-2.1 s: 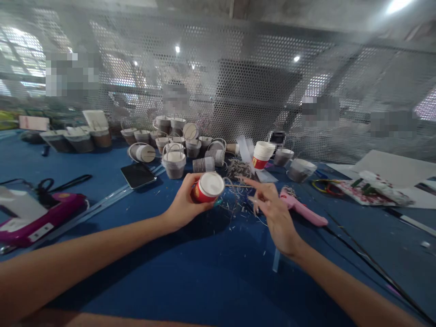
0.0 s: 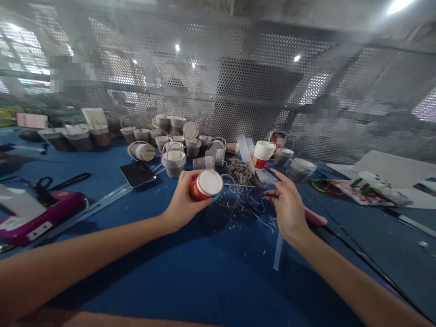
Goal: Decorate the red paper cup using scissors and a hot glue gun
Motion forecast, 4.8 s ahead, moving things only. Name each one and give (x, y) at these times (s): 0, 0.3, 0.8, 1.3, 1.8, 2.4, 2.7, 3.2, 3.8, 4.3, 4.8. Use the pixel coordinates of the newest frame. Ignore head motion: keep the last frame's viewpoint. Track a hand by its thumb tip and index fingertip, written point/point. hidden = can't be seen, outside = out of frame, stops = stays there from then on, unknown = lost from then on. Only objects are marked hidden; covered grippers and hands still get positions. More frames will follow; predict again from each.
red paper cup: (206, 185) (205, 185) (207, 186) (214, 190) (208, 188) (213, 191) stops
strand of twine: (244, 186) (232, 190) (238, 185) (240, 186) (237, 185) stops
left hand: (211, 199)/(206, 175) (211, 198)/(205, 175) (213, 200)/(207, 176) (218, 203)/(214, 183) (212, 199)/(210, 182) (214, 205)/(219, 186) stops
right hand: (273, 183)/(272, 173) (254, 203)/(239, 196) (271, 182)/(263, 182) (264, 186)/(273, 195) (255, 205)/(265, 201) (251, 204)/(249, 188) (249, 212)/(245, 200) (247, 217)/(235, 204) (249, 224)/(233, 210) (247, 223)/(235, 207) (246, 221)/(234, 206)

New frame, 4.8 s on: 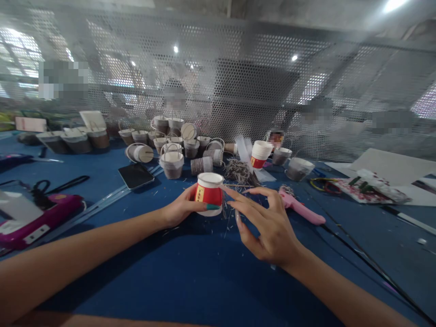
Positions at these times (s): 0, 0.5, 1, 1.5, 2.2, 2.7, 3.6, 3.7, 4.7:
pink hot glue gun: (294, 204) (294, 204) (294, 204) (294, 204) (291, 202) (291, 176) (259, 194) (258, 194) (256, 191)
left hand: (210, 207)/(215, 187) (209, 208)/(214, 186) (206, 210)/(216, 189) (202, 204)/(216, 188) (195, 198)/(215, 187) (201, 201)/(216, 190) (206, 210)/(221, 196) (207, 211)/(220, 196) (210, 212)/(217, 195)
right hand: (242, 221)/(230, 207) (244, 219)/(232, 207) (247, 217)/(232, 210) (265, 187)/(258, 188) (292, 212)/(297, 199) (289, 184)/(290, 187) (263, 204)/(258, 215) (257, 205)/(256, 216) (247, 199)/(261, 218)

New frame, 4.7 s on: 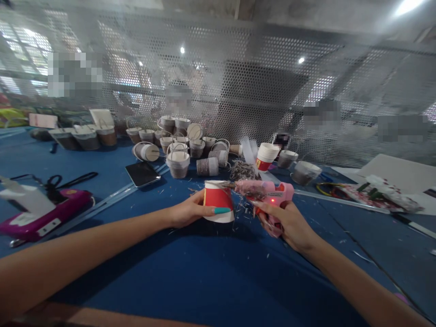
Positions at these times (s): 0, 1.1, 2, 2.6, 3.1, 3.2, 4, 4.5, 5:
pink hot glue gun: (266, 193) (268, 193) (267, 193) (267, 193) (267, 194) (267, 194) (267, 194) (270, 195) (293, 188)
right hand: (255, 201)/(269, 221) (256, 200)/(271, 222) (256, 201)/(272, 223) (255, 201)/(271, 224) (255, 202)/(271, 224) (255, 201)/(271, 224) (254, 202)/(270, 223) (257, 203)/(272, 225) (279, 198)/(271, 198)

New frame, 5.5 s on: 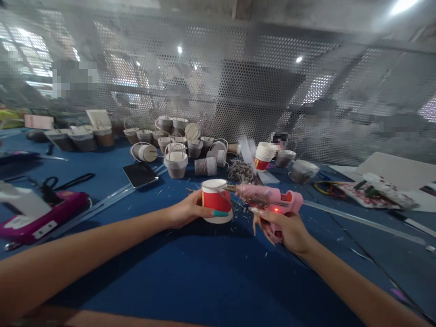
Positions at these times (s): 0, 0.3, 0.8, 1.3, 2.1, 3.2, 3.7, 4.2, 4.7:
pink hot glue gun: (271, 201) (266, 203) (267, 201) (269, 198) (270, 196) (291, 206) stops
strand of twine: (225, 193) (226, 195) (227, 195) (226, 193) (225, 192) (232, 197) (234, 202) (234, 202) (238, 202)
left hand: (218, 215)/(225, 200) (217, 217)/(224, 199) (216, 217)/(225, 199) (213, 218)/(225, 198) (208, 218)/(224, 198) (219, 210)/(222, 194) (221, 216)/(225, 198) stops
right hand: (254, 207)/(258, 225) (251, 210)/(256, 227) (251, 211)/(265, 232) (252, 209)/(268, 233) (255, 205)/(267, 223) (240, 216)/(242, 202) (241, 216)/(243, 207) (249, 210)/(245, 209) (251, 214)/(251, 221)

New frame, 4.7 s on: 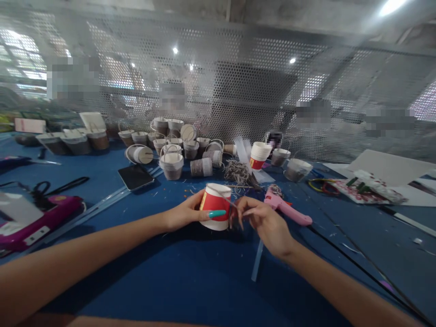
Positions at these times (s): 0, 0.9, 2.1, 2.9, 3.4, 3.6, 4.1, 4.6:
red paper cup: (215, 206) (210, 205) (218, 217) (219, 220) (213, 204) (214, 205) (208, 202) (207, 196)
pink hot glue gun: (282, 204) (282, 204) (282, 204) (282, 204) (282, 204) (282, 204) (282, 204) (274, 199)
strand of twine: (231, 202) (233, 193) (237, 196) (238, 198) (239, 187) (234, 186) (225, 186) (224, 187)
left hand: (215, 215)/(220, 196) (210, 214)/(219, 199) (210, 223)/(228, 213) (208, 222)/(231, 215) (216, 211)/(221, 196) (219, 213)/(219, 193) (212, 206)/(215, 190) (210, 198)/(212, 186)
right hand: (244, 212)/(244, 220) (241, 199)/(243, 213) (242, 196)/(245, 210) (241, 197)/(243, 211) (265, 189)/(261, 184) (267, 201)/(260, 193) (242, 207)/(246, 201) (270, 206)/(279, 192)

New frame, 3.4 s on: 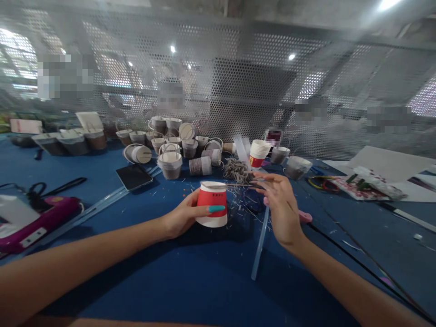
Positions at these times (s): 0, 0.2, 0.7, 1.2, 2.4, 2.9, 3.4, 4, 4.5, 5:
red paper cup: (212, 203) (213, 204) (207, 201) (206, 195) (208, 200) (210, 203) (209, 203) (208, 202) stops
pink hot glue gun: (302, 215) (302, 215) (302, 215) (274, 197) (263, 197) (260, 200) (261, 201) (262, 199) stops
strand of twine: (238, 185) (233, 184) (224, 184) (223, 186) (220, 187) (220, 190) (220, 190) (220, 189) stops
left hand: (215, 210)/(221, 195) (218, 212)/(218, 192) (211, 205)/(214, 189) (209, 198)/(211, 185) (212, 206)/(219, 195) (216, 213)/(219, 197) (215, 213)/(218, 196) (213, 211)/(219, 196) (210, 208)/(218, 195) (208, 207)/(216, 194)
right hand: (265, 188)/(260, 182) (267, 200)/(260, 191) (241, 205)/(246, 200) (270, 205)/(279, 190) (245, 205)/(255, 225) (243, 210)/(254, 224) (248, 214)/(254, 223) (248, 211)/(259, 221) (249, 210)/(262, 222) (252, 209)/(265, 219)

